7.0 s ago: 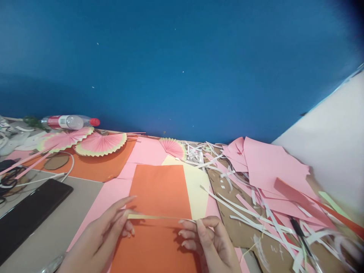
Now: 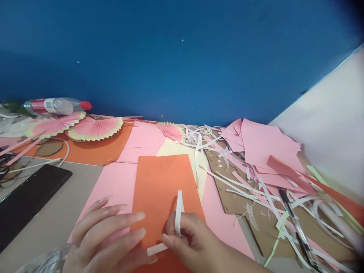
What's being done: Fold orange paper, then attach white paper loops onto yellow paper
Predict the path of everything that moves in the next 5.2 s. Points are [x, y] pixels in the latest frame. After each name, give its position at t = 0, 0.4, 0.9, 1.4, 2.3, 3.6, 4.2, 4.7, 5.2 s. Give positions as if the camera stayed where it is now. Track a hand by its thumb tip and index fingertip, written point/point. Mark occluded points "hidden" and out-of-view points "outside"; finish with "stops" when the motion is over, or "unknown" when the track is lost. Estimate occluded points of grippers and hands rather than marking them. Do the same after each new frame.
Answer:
orange paper sheet: [166, 203] [167, 217] [195, 240] [184, 253] [182, 234] [177, 230] [180, 233] stops
white paper strip: [179, 212] [194, 201] [169, 170] [151, 172] [160, 170] [159, 178] [161, 177] [165, 184] [166, 191]
right hand: [164, 237]/[175, 246] [177, 204]/[181, 216] [155, 177]/[161, 186] [138, 187]/[148, 195] [143, 186]/[150, 196] [138, 187]/[146, 196] [142, 185]/[148, 194] [141, 192]/[149, 199] [138, 193]/[147, 202]

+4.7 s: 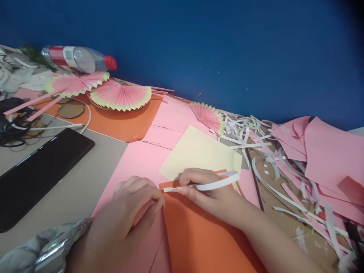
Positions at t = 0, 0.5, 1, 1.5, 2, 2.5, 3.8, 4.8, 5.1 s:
orange paper sheet: [205, 231] [205, 231] [205, 231] [205, 231] [205, 231] [205, 231] [207, 242] [207, 247] [207, 247]
white paper strip: [212, 185] [213, 195] [209, 192] [215, 212] [218, 210] [213, 206] [208, 214] stops
left hand: [158, 201]/[161, 208] [155, 204]/[163, 211] [157, 204]/[163, 214] [155, 206]/[157, 217] [158, 205]/[161, 214] [160, 202]/[162, 208] [167, 251]/[180, 224] [175, 262]/[169, 214] [175, 263]/[170, 217]
right hand: [178, 188]/[184, 196] [175, 189]/[181, 199] [175, 181]/[178, 194] [174, 184]/[179, 194] [181, 184]/[166, 165] [171, 192]/[174, 202] [172, 185]/[173, 196] [169, 185]/[171, 194] [169, 185]/[171, 194]

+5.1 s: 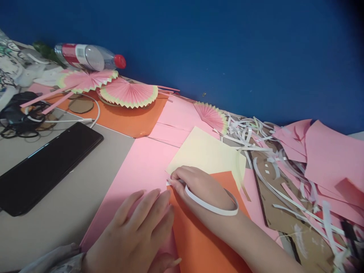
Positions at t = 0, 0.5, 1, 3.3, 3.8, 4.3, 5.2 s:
orange paper sheet: [209, 237] [209, 237] [209, 237] [204, 260] [206, 238] stops
white paper strip: [212, 208] [211, 208] [211, 208] [203, 207] [219, 200] [221, 195] [220, 200]
left hand: [180, 249]/[175, 209] [177, 247]/[171, 209] [178, 242]/[172, 207] [170, 218]/[166, 190] [168, 221]/[166, 187] [176, 229]/[172, 179] [174, 226]/[173, 180]
right hand: [174, 179]/[176, 187] [175, 178]/[176, 189] [175, 179]/[176, 189] [174, 187]/[174, 196] [187, 180]/[193, 194] [187, 179]/[192, 191] [188, 179]/[192, 189]

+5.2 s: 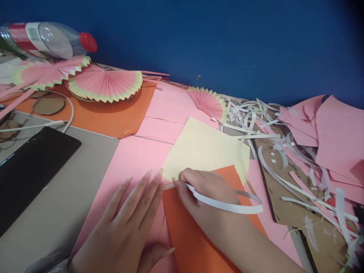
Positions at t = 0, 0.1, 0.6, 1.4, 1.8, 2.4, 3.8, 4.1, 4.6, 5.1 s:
white paper strip: [223, 206] [222, 209] [221, 219] [221, 217] [217, 220] [218, 220] [216, 229] [217, 230] [216, 231] [217, 244]
left hand: [171, 238]/[166, 186] [171, 240]/[167, 186] [170, 240]/[167, 187] [171, 240]/[166, 186] [174, 244]/[164, 186] [177, 249]/[175, 187] [176, 249]/[171, 185] [176, 247]/[173, 186] [176, 248]/[165, 183] [178, 253]/[176, 188]

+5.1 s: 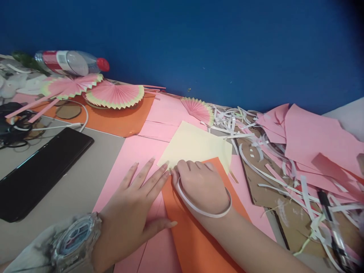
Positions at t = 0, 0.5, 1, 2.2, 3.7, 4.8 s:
orange paper sheet: [203, 226] [203, 226] [200, 225] [200, 227] [211, 231] [207, 242]
white paper strip: [202, 212] [206, 211] [202, 184] [203, 186] [214, 175] [195, 183]
left hand: [172, 221]/[171, 173] [172, 219]/[170, 172] [175, 247]/[165, 181] [175, 232]/[168, 183] [158, 212]/[166, 174] [176, 255]/[176, 204]
right hand: [179, 168]/[184, 176] [182, 166]/[189, 175] [176, 173]/[181, 183] [182, 173]/[181, 180] [193, 171]/[195, 182] [175, 182]/[174, 187]

